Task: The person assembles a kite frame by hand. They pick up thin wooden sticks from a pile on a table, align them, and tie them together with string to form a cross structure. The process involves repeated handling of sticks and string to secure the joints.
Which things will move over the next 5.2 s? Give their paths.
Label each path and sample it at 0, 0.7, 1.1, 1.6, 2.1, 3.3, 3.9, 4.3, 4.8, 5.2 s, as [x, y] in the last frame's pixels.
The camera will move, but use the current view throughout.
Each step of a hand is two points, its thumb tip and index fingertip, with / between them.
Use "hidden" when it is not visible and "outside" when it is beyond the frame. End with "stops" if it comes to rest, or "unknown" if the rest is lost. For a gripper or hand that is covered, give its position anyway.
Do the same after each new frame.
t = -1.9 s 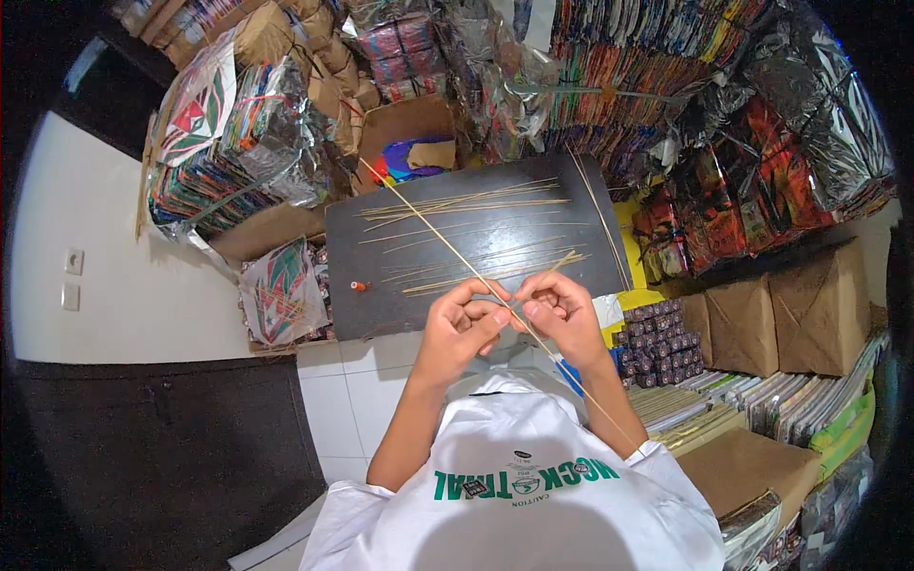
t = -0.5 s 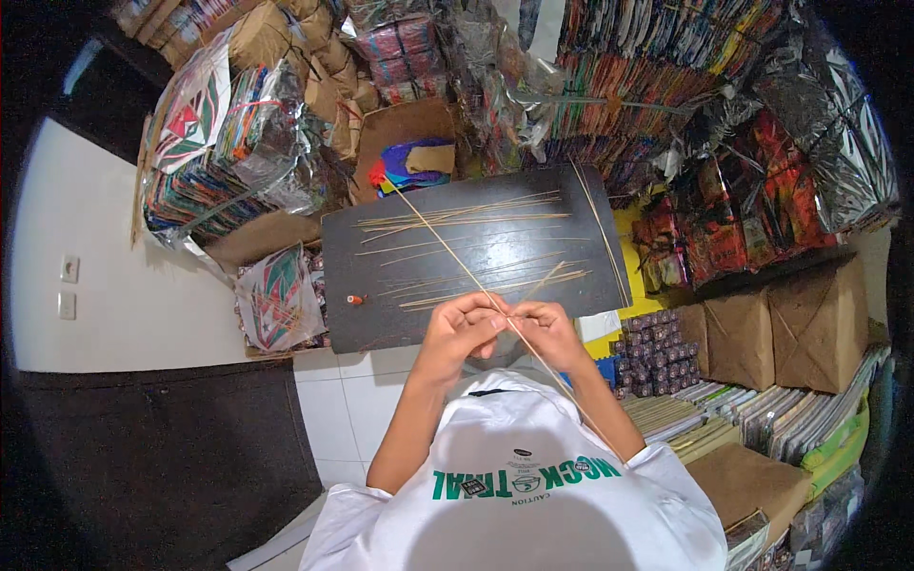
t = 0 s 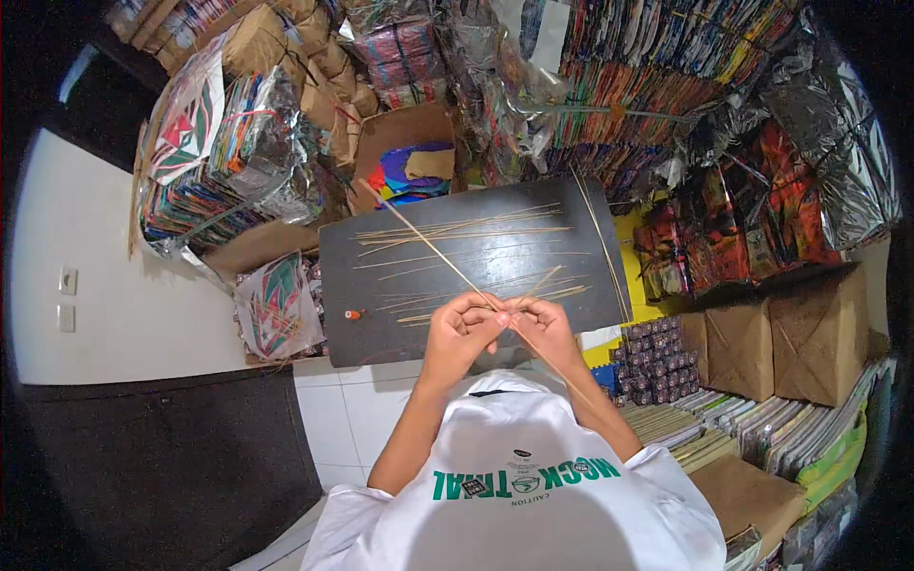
thin wooden stick cross frame: [503, 313] [515, 317] [508, 334] [438, 316] [429, 332] [466, 245] [534, 243] [545, 252] [554, 248] [556, 243]
left hand: [505, 317]/[501, 311] [525, 320]/[516, 315] [513, 338]/[506, 334] [439, 316]/[435, 314] [426, 350]/[430, 343] [454, 337]/[456, 331] [487, 310]/[487, 306] [492, 261]/[492, 258] [500, 255]/[500, 253] [508, 258]/[506, 247]
right hand: [513, 314]/[502, 308] [519, 316]/[550, 320] [518, 325]/[551, 339] [528, 354]/[539, 370] [551, 347]/[562, 359] [631, 301]/[620, 307] [617, 324]/[613, 322] [592, 327]/[592, 328] [585, 325]/[585, 325] [603, 328]/[599, 320]

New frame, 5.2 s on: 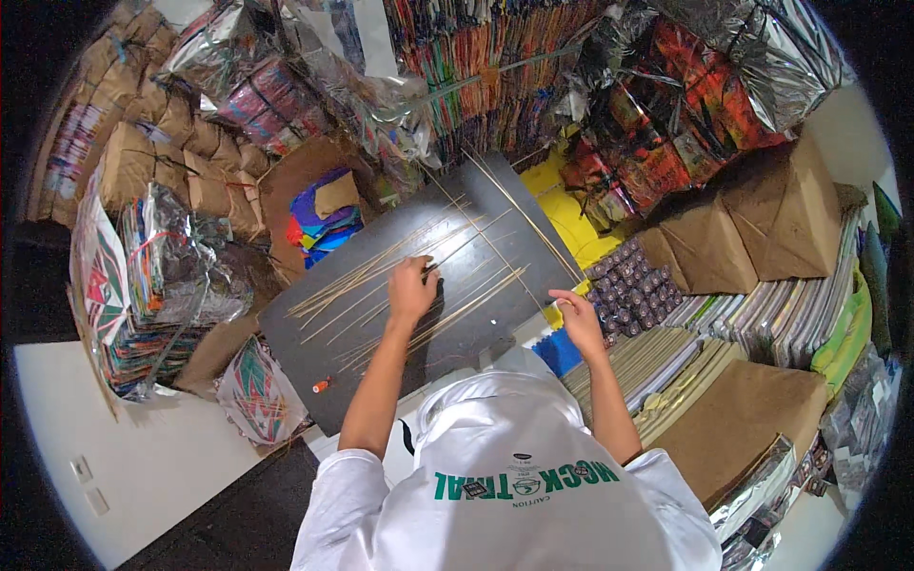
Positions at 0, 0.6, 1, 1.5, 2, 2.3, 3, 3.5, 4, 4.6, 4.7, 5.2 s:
thin wooden stick cross frame: [480, 231] [492, 210] stops
thin wooden stick cross frame: [526, 214] [526, 214] [526, 214] [526, 214] [526, 214] [526, 214] [519, 227] [531, 232] [544, 233] [588, 230] [599, 225] [540, 181]
left hand: [436, 271]/[431, 261] [527, 329]/[528, 323] [472, 315]/[474, 313] [362, 288]/[365, 286] [575, 321]/[575, 313] [564, 299]/[561, 293] [540, 260]/[536, 266] [534, 243]/[524, 248] [535, 239]/[520, 241] [537, 228]/[531, 232] [545, 213]/[541, 214] [540, 216]/[537, 213]
right hand: [557, 302]/[550, 294] [525, 349]/[501, 314] [544, 341]/[536, 331] [613, 347]/[611, 346] [580, 324]/[564, 314] [588, 306]/[583, 304] [571, 287]/[576, 290] [583, 290]/[583, 289] [591, 296]/[591, 296] [627, 332]/[626, 332] [636, 334]/[633, 334] [621, 316]/[620, 315]

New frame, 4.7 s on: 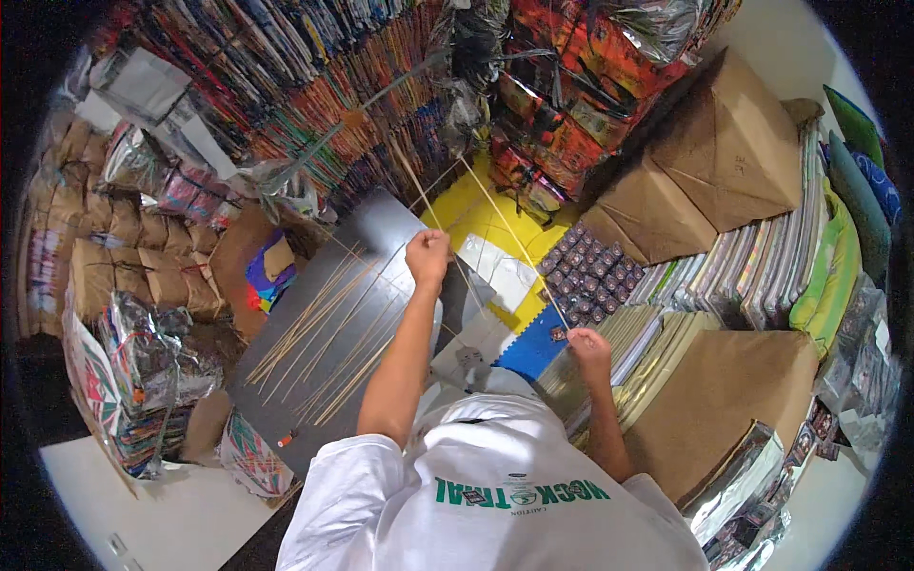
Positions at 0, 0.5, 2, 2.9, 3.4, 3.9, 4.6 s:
thin wooden stick cross frame: [507, 230] [414, 213] [260, 470] [260, 441] [304, 409] [329, 427] [248, 451]
left hand: [442, 235]/[440, 237] [395, 258]/[396, 253] [248, 485]/[245, 479] [249, 464]/[244, 458] [297, 439]/[291, 432] [321, 449]/[314, 443] [253, 486]/[234, 479]
right hand: [570, 335]/[569, 335] [532, 328]/[532, 326] [367, 438]/[367, 436] [408, 416]/[411, 409] [359, 426]/[344, 416] [350, 424]/[342, 418] [392, 393]/[393, 388]

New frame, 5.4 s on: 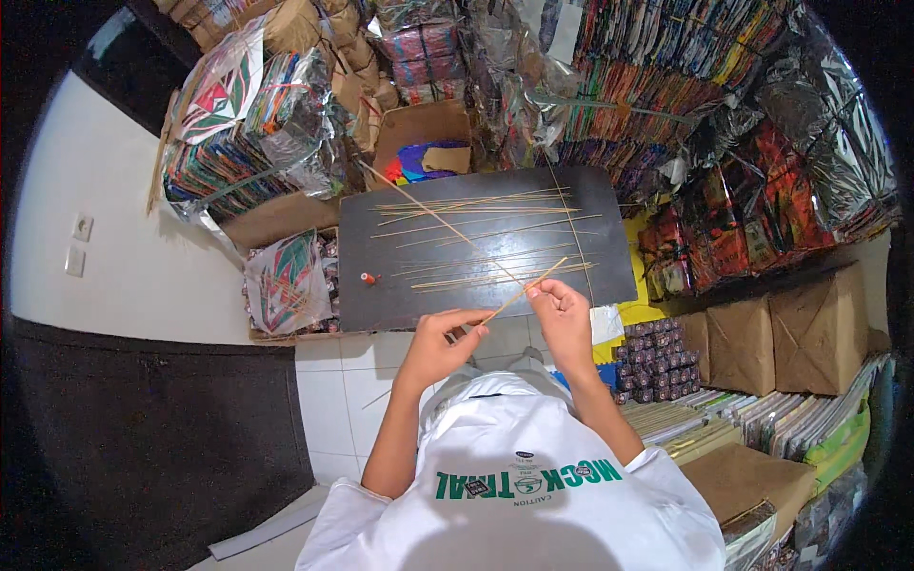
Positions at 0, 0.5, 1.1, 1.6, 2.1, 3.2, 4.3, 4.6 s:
thin wooden stick cross frame: [523, 287] [518, 287] [469, 278] [468, 275] [484, 289] [484, 296] stops
left hand: [485, 330]/[492, 313] [494, 310]/[495, 297] [466, 282]/[469, 279] [459, 286]/[461, 280] [479, 300]/[479, 294] [479, 306]/[480, 298] stops
right hand: [532, 290]/[527, 294] [527, 291]/[522, 294] [507, 307]/[505, 309] [515, 300]/[516, 302] [509, 300]/[512, 304] [506, 309]/[506, 309] stops

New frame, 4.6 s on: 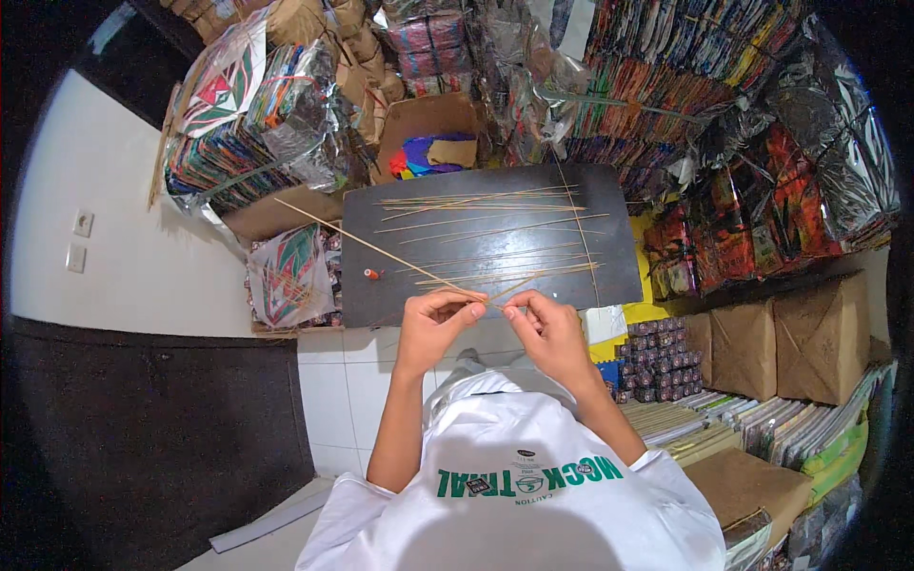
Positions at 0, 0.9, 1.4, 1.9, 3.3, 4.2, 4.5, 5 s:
thin wooden stick cross frame: [488, 298] [490, 302] [490, 302] [490, 303] [493, 286] [483, 286] [474, 281] [499, 286]
left hand: [481, 309]/[482, 298] [481, 311]/[482, 304] [482, 313]/[484, 301] [481, 312]/[484, 303] [485, 293]/[488, 287] [479, 293]/[482, 289] [467, 285]/[471, 280] [492, 295]/[497, 292]

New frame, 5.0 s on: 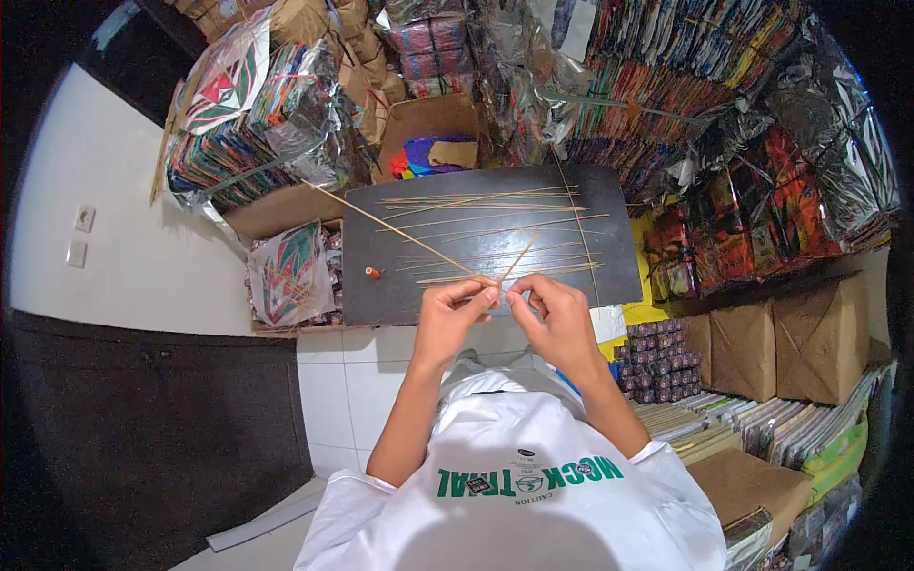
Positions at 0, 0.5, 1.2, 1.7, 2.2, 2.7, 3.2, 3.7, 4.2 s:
thin wooden stick cross frame: [500, 283] [490, 278] [498, 278] [500, 282] [472, 288] [370, 268] [420, 256] [472, 262] [493, 297]
left hand: [493, 292]/[498, 289] [485, 285]/[489, 278] [492, 287]/[496, 281] [493, 290]/[496, 286] [472, 300]/[474, 296] [369, 274]/[375, 267] [417, 263]/[422, 254] [470, 270]/[474, 266] [490, 304]/[491, 298]
right hand: [516, 299]/[521, 293] [518, 296]/[525, 292] [516, 292]/[521, 288] [514, 293]/[519, 289] [550, 280]/[551, 272] [596, 292]/[596, 292] [570, 319]/[569, 297] [508, 316]/[492, 309] [544, 295]/[530, 300]

